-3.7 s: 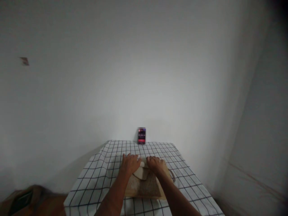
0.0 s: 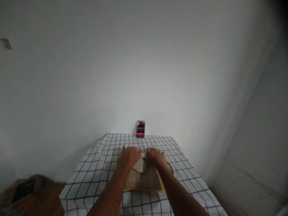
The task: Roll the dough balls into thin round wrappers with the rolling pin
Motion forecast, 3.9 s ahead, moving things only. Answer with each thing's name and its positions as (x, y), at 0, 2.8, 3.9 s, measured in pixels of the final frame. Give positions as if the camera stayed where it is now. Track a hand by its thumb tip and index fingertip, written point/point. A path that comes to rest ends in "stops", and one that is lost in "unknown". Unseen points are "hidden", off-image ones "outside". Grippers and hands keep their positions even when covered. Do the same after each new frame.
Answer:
pale wooden rolling pin: (144, 155) (144, 152) (141, 162)
left hand: (139, 150)/(139, 152) (140, 144)/(138, 146) (139, 168)/(139, 161)
right hand: (150, 152)/(148, 153) (148, 145)/(149, 147) (148, 163)/(148, 161)

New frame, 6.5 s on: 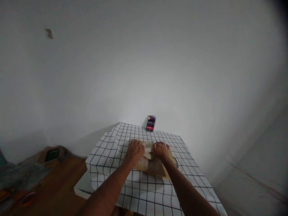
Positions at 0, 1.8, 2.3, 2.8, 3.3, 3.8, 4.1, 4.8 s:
pale wooden rolling pin: (148, 150) (151, 156) (151, 156) (150, 156) (150, 157) (150, 159) (150, 163) (150, 159)
right hand: (155, 145)/(153, 148) (158, 159)/(156, 157) (158, 160)/(156, 157) (157, 149)/(154, 149) (160, 160)/(158, 157) (158, 158)/(156, 155) (156, 164)/(155, 159) (156, 163)/(160, 163)

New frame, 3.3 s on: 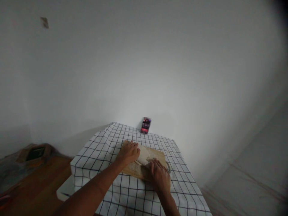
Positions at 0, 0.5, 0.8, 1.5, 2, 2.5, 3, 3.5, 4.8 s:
pale wooden rolling pin: (143, 161) (143, 162) (142, 166) (142, 163) (160, 148) (157, 149) (147, 154) (143, 159) (143, 159)
left hand: (137, 149)/(139, 145) (136, 159)/(137, 151) (136, 165)/(139, 155) (128, 158)/(134, 153) (139, 159)/(140, 157) (147, 155)/(148, 152) (131, 133)/(134, 134) (134, 149)/(137, 147) (135, 148)/(137, 147)
right hand: (152, 164)/(150, 161) (151, 162)/(149, 159) (148, 168)/(148, 162) (148, 167)/(152, 167) (162, 158)/(160, 169) (161, 159)/(162, 173) (152, 161)/(156, 173) (153, 154)/(153, 157) (155, 155)/(152, 156)

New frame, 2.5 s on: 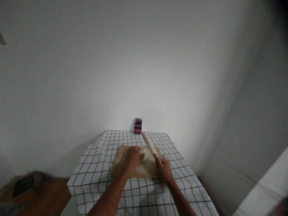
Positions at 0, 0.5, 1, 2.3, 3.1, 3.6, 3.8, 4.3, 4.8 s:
pale wooden rolling pin: (151, 147) (144, 154) (141, 159) (141, 160) (141, 161) (142, 162) (141, 163) (141, 162) (141, 156)
left hand: (144, 155)/(145, 152) (124, 139)/(127, 139) (131, 152)/(134, 150) (132, 151)/(134, 149) (131, 156)/(133, 155) (132, 156)/(135, 153) (131, 157)/(134, 153) (131, 155)/(132, 151) (131, 148)/(132, 147)
right hand: (156, 155)/(160, 167) (149, 159)/(155, 168) (149, 153)/(150, 155) (151, 153)/(149, 154) (151, 158)/(149, 161) (151, 156)/(150, 159) (151, 159)/(149, 162) (150, 154)/(150, 157) (149, 149)/(149, 151)

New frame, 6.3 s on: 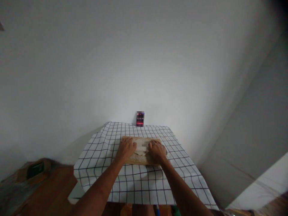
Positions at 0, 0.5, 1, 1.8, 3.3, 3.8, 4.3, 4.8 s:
left hand: (133, 142)/(134, 141) (134, 137)/(134, 137) (134, 139)/(133, 139) (134, 135)/(133, 136) (135, 137)/(135, 138) (136, 137)/(135, 136) unknown
right hand: (151, 144)/(150, 147) (150, 137)/(150, 140) (150, 140)/(150, 142) (148, 132)/(150, 138) (150, 138)/(149, 140) (149, 137)/(150, 140) (150, 144)/(150, 147) (151, 143)/(150, 146)

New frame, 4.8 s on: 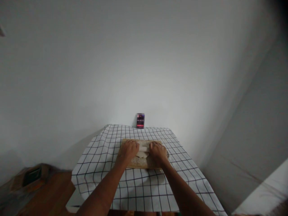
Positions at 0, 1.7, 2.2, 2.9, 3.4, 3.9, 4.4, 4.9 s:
right hand: (152, 146)/(151, 148) (151, 143)/(150, 146) (150, 140)/(149, 142) (151, 147)/(151, 148) (152, 149)/(151, 148) (151, 149)/(151, 148) (152, 148)/(151, 149) (153, 148)/(153, 152)

